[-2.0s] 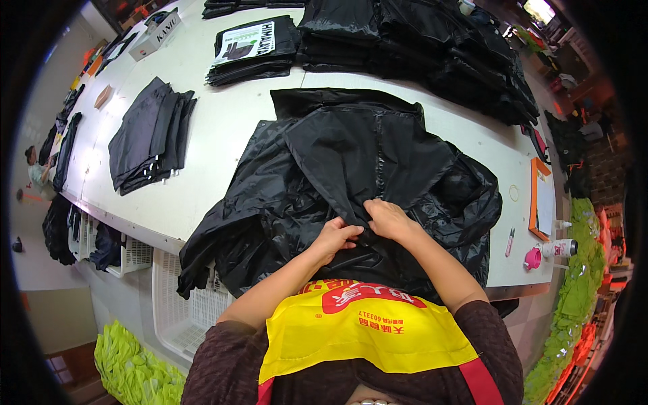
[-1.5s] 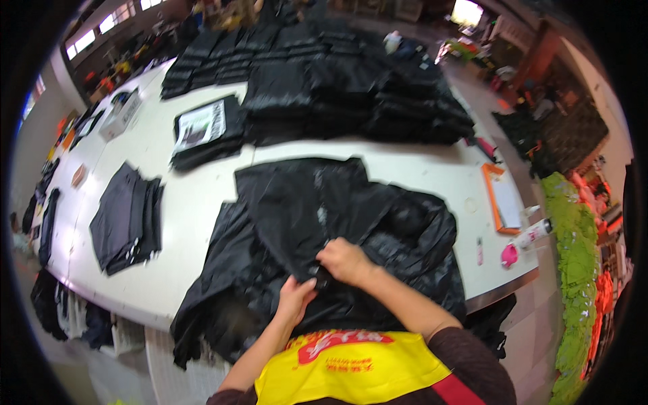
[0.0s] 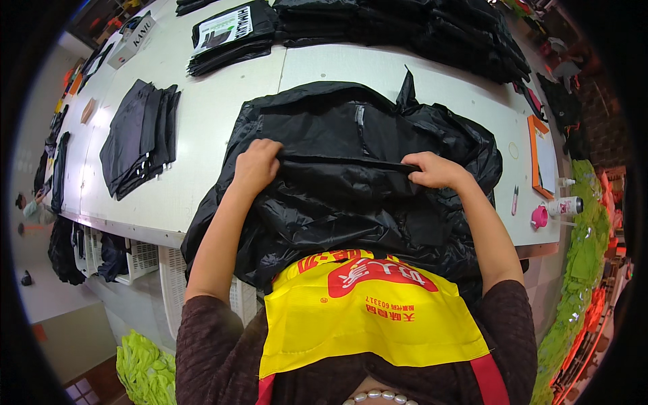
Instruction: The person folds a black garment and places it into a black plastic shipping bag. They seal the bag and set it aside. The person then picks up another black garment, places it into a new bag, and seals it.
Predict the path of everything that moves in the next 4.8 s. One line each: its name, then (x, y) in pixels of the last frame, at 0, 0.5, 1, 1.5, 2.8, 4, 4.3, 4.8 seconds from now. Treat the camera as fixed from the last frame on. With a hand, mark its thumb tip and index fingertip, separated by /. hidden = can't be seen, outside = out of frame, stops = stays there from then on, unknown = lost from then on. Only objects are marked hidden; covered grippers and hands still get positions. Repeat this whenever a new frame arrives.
black rain jacket: (342, 187) (346, 189) (349, 186) (358, 183) (389, 163) (361, 164) stops
pink thread snips: (514, 199) (514, 199) (514, 199) (514, 199) (514, 199) (501, 166) (460, 128) (453, 118)
left hand: (277, 154)/(279, 148) (264, 116)/(261, 107) (352, 195)/(360, 185) (368, 207)/(366, 200) (437, 113)/(428, 107) (449, 125)/(442, 112) stops
right hand: (412, 178)/(404, 171) (410, 168)/(423, 174) (401, 155)/(413, 158) (457, 154)/(453, 166) (436, 143)/(438, 124) (512, 158)/(503, 151) (460, 131)/(453, 127) (453, 123)/(448, 120)

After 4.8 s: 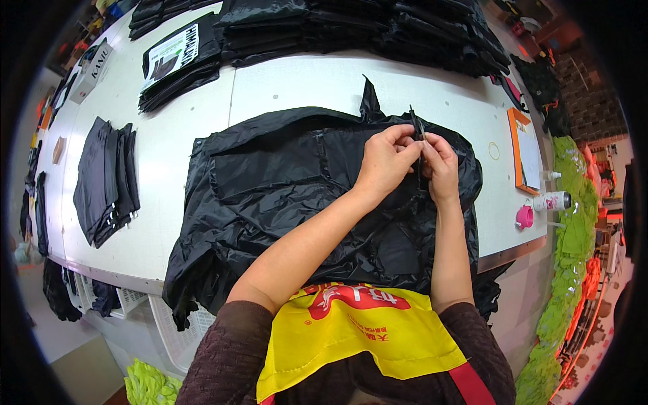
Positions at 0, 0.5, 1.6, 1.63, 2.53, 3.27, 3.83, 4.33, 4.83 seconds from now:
black rain jacket: (326, 200) (299, 205) (285, 196) (284, 196) (273, 198) (282, 200) (327, 200) (321, 196) (314, 198)
pink thread snips: (423, 140) (433, 144) (273, 99) (272, 98) (220, 118) (243, 111) (417, 167) (486, 202) (486, 202)
left hand: (421, 145)/(416, 132) (403, 147)/(402, 116) (225, 142)/(227, 142) (223, 141)/(225, 139) (234, 136)/(233, 129) (236, 136)/(235, 131) (242, 184)/(233, 173) (235, 154)/(217, 149) (355, 181)/(352, 150)
right hand: (424, 143)/(418, 139) (423, 140)/(432, 136) (269, 106)/(281, 108) (269, 104)/(284, 108) (234, 123)/(245, 115) (258, 119)/(273, 116) (488, 192)/(490, 194) (396, 150)/(398, 147) (358, 174)/(352, 145)

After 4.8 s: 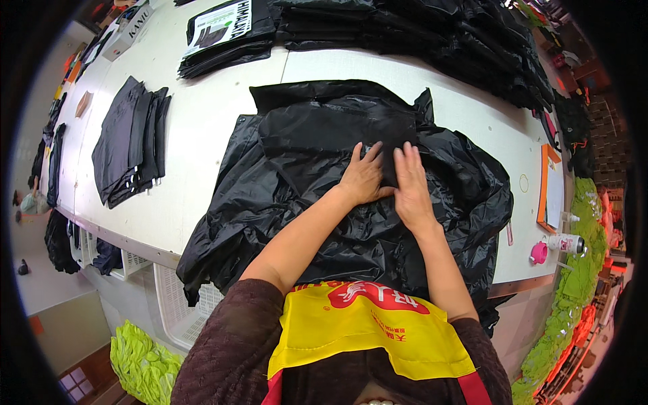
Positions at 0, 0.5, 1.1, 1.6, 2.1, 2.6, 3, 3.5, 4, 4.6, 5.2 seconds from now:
black rain jacket: (352, 197) (347, 198) (351, 192) (353, 193) (356, 203) (353, 200) (354, 197) (354, 195) (356, 192) (355, 189) (354, 182)
left hand: (394, 188)/(396, 157) (287, 160)/(265, 148) (349, 175)/(359, 151) (353, 162)/(347, 135) (335, 218)/(343, 193) (346, 171)/(341, 155) (358, 177)/(354, 174) (359, 174)/(355, 167) (358, 165)/(358, 158) (362, 148)/(363, 137) (363, 130)/(365, 120)
right hand: (401, 182)/(401, 153) (366, 178)/(374, 143) (378, 152)/(374, 134) (361, 143)/(366, 119) (396, 213)/(389, 200) (369, 191)/(366, 166) (375, 188)/(371, 172) (373, 177)/(374, 164) (373, 164)/(372, 154) (375, 150)/(374, 135) (374, 135)/(373, 118)

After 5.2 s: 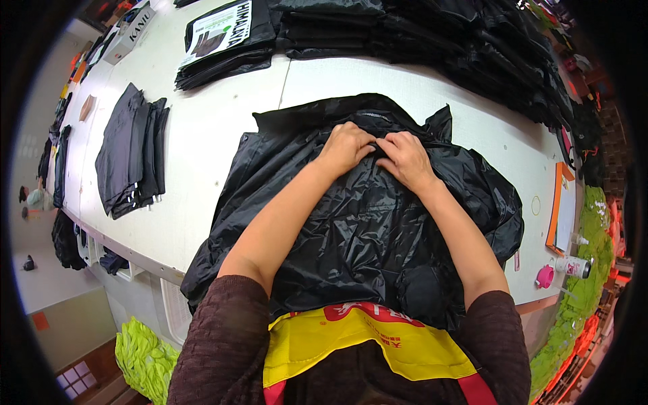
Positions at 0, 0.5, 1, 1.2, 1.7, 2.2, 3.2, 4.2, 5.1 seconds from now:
pink thread snips: (516, 260) (516, 260) (516, 260) (516, 260) (516, 260) (516, 260) (516, 260) (520, 256) (263, 129)
left hand: (372, 150)/(374, 139) (369, 135)/(376, 122) (379, 138)/(377, 120) (379, 126)/(377, 110) (382, 107)/(381, 101) (417, 125)/(414, 112) (418, 110)/(412, 110) (266, 157)/(243, 156) (270, 164)/(264, 145)
right hand: (383, 157)/(383, 139) (386, 124)/(386, 122) (357, 95)/(361, 92) (348, 81)/(351, 81) (422, 103)/(423, 102) (423, 101)/(425, 101) (443, 115)/(444, 112) (515, 259)/(517, 267) (284, 136)/(302, 129)

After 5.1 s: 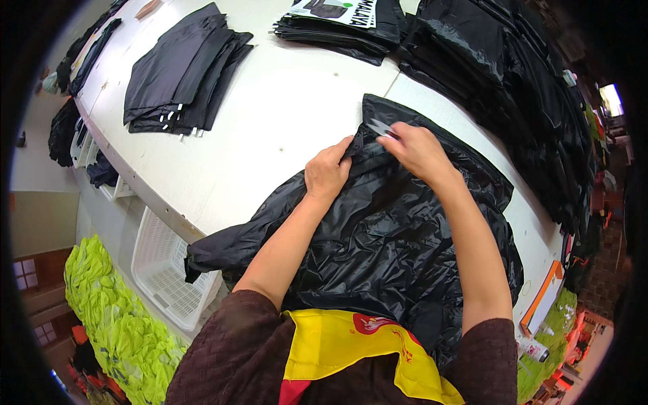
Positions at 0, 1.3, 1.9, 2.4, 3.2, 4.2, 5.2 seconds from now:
black rain jacket: (390, 231) (394, 256) (442, 237) (414, 223) (429, 203) (358, 231) (368, 204)
pink thread snips: (384, 130) (507, 325) hidden hidden hidden hidden hidden
left hand: (346, 157)/(351, 138) (273, 254)/(269, 233) unknown
right hand: (384, 143)/(398, 143) (484, 317)/(496, 313) unknown

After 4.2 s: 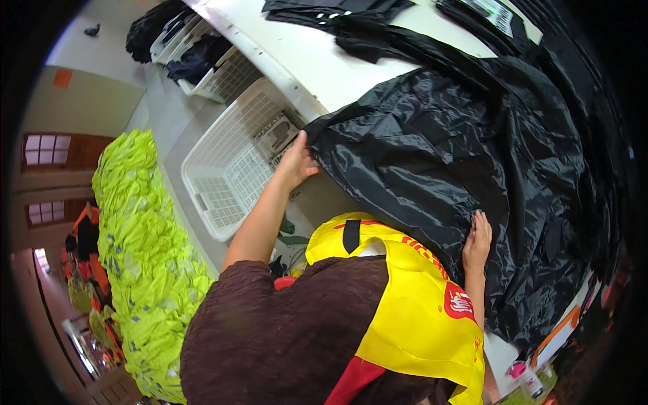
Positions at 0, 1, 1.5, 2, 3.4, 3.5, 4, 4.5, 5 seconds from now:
black rain jacket: (466, 177) (473, 162) (484, 159) (501, 181) (513, 199) (513, 199) (513, 202) (511, 203) (507, 201)
pink thread snips: hidden hidden hidden (532, 214) (496, 228) (501, 228) (498, 244) (486, 247) (523, 267)
left hand: (305, 132)/(313, 137) (288, 125)/(289, 130) (346, 35)/(333, 38) (411, 134)/(416, 117) (463, 237)/(466, 228) (467, 235)/(469, 230) (478, 221)/(482, 229) (480, 224)/(484, 234) (485, 221)/(487, 228)
right hand: (474, 229)/(475, 214) (475, 233)/(476, 217) (473, 233)/(474, 218) (520, 208)/(515, 204) (487, 238)/(481, 235) (491, 237)/(484, 234) (482, 242)/(498, 232) (486, 242)/(494, 237) (506, 259)/(506, 262)

